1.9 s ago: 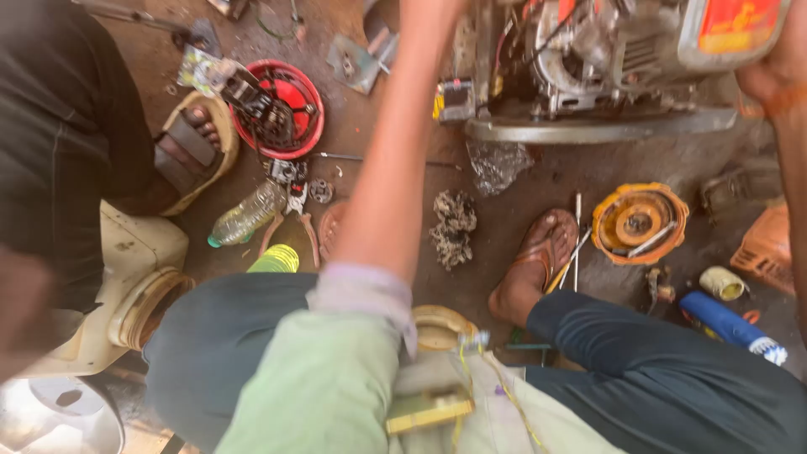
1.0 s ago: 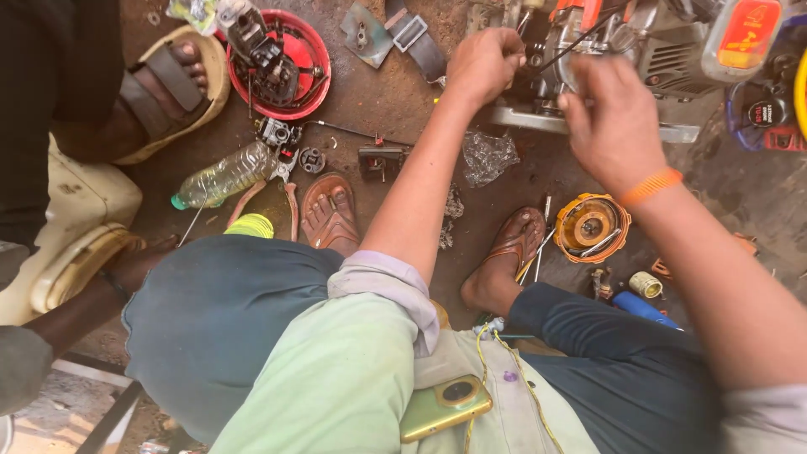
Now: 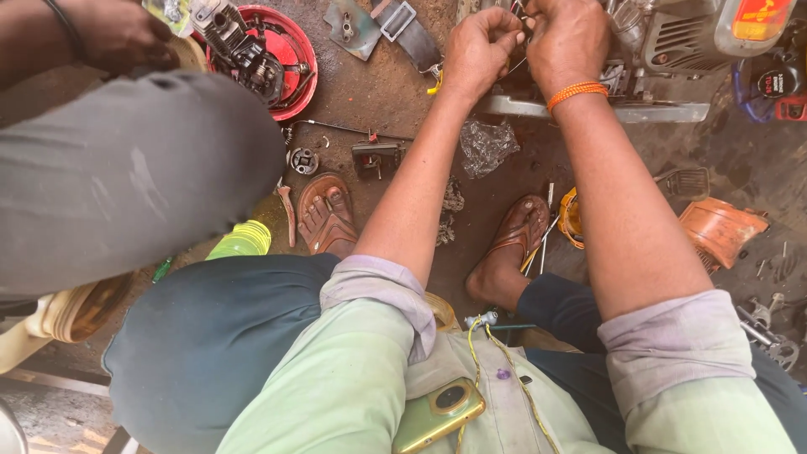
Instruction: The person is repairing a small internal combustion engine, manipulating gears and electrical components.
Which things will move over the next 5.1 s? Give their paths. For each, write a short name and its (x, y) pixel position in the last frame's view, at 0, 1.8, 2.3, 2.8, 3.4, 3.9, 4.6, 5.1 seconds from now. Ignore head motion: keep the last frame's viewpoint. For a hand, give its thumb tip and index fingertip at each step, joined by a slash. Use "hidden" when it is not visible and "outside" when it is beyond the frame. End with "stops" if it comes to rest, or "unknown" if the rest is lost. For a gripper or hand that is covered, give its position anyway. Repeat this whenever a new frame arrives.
left hand: (521, 33)/(519, 30) outside outside/(546, 14) (513, 13)/outside (794, 330)/outside outside outside outside

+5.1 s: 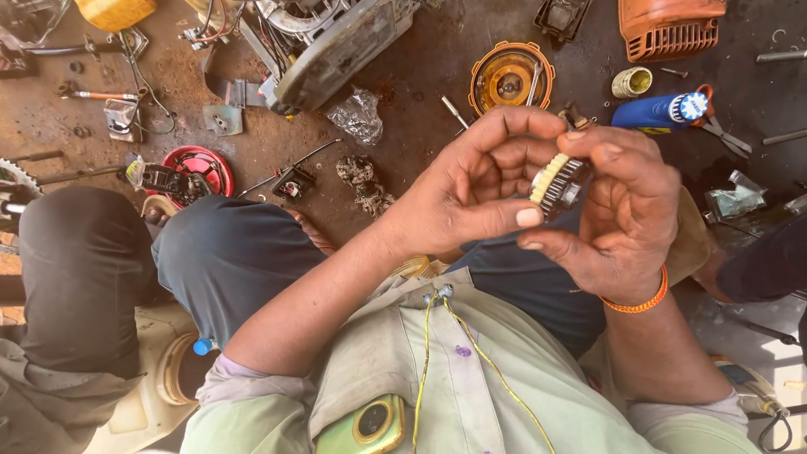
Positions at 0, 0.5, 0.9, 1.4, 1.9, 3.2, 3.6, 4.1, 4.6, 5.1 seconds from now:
cream plastic gear: (546, 179) (547, 189) (526, 196) (517, 210) (520, 217) (554, 165) (551, 137) (635, 123) (691, 149) (664, 210)
black metal gear: (564, 189) (563, 198) (543, 214) (540, 235) (545, 241) (583, 167) (564, 148) (635, 126) (688, 158) (701, 204)
left hand: (533, 218)/(552, 142) (544, 234)/(557, 148) (515, 231)/(543, 173) (494, 242)/(533, 200) (493, 246)/(534, 208) (555, 215)/(559, 127) (557, 183)/(576, 113) (646, 176)/(660, 95) (684, 194)/(738, 128) (720, 188)/(706, 196)
right hand: (531, 237)/(609, 150) (531, 238)/(567, 164) (511, 247)/(561, 181) (513, 266)/(568, 207) (517, 271)/(575, 211) (545, 206)/(589, 149) (566, 201)/(648, 135) (682, 153)/(708, 135) (723, 178)/(745, 152) (756, 204)/(785, 183)

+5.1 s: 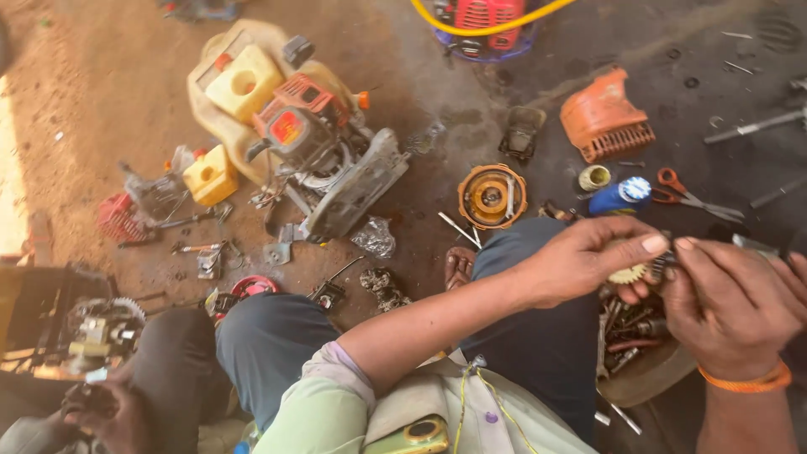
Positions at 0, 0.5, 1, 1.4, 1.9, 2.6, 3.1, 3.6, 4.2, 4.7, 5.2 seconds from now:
cream plastic gear: (629, 269) (623, 254) (609, 226) (609, 214) (600, 208) (596, 212) (597, 220) (595, 221) (600, 220) (613, 212) (621, 216)
black metal gear: (661, 262) (648, 249) (642, 216) (637, 216) (607, 205) hidden hidden hidden hidden (658, 222) (686, 202)
left hand: (658, 246)/(669, 257) (648, 228)/(659, 229) (640, 241)/(644, 211) (649, 243)/(657, 202) (630, 226)/(631, 185) (599, 236)/(611, 180) (597, 246)/(610, 199) (593, 248)/(611, 204) (600, 247)/(616, 197) (605, 220)/(629, 189) (610, 226)/(639, 183)
right hand: (686, 252)/(689, 233) (688, 242)/(688, 225) (707, 238)/(689, 232) (737, 243)/(670, 216) (643, 210)/(647, 197) (757, 186)/(729, 178) (756, 172)/(721, 162) outside outside (668, 225)/(666, 202) (670, 217)/(692, 196)

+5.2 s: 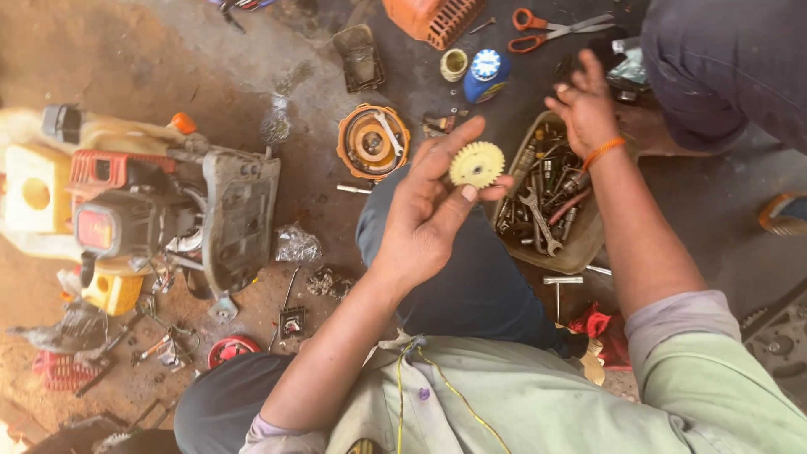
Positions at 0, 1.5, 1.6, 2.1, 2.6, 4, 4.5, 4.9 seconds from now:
cream plastic gear: (477, 165) (650, 58) (630, 64) outside outside hidden hidden hidden
black metal gear: (565, 68) (550, 43) (550, 43) (550, 43) (550, 43) hidden hidden hidden
left hand: (471, 180)/(477, 121) (395, 222)/(377, 173) (400, 215)/(386, 171) (398, 257)/(365, 190) (305, 243)/(277, 215) (302, 265)/(272, 237) (377, 296)/(341, 265) (371, 349)/(322, 311)
right hand: (554, 95)/(565, 63) (646, 90)/(687, 55) (617, 99)/(672, 57) (777, 13)/outside outside unknown

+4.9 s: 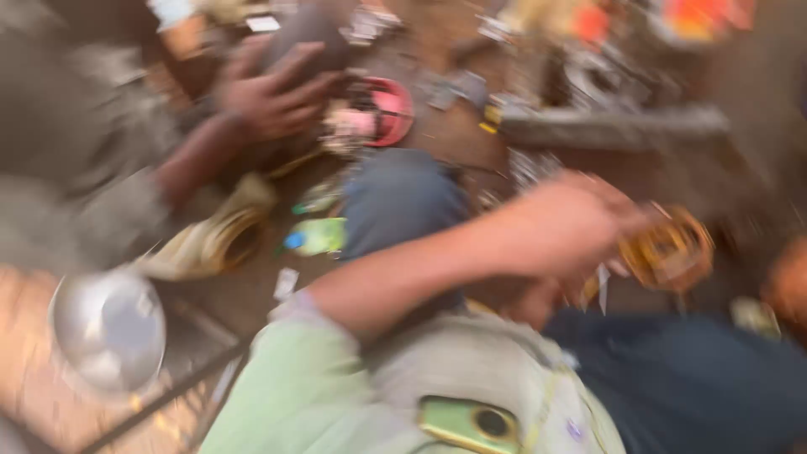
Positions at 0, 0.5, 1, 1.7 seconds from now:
pale yellow thread spool: (754, 317) (754, 317) (703, 255) (591, 120)
left hand: (602, 282)/(664, 229) (657, 252)/(713, 212) (603, 244)/(637, 200) (587, 258)/(618, 193)

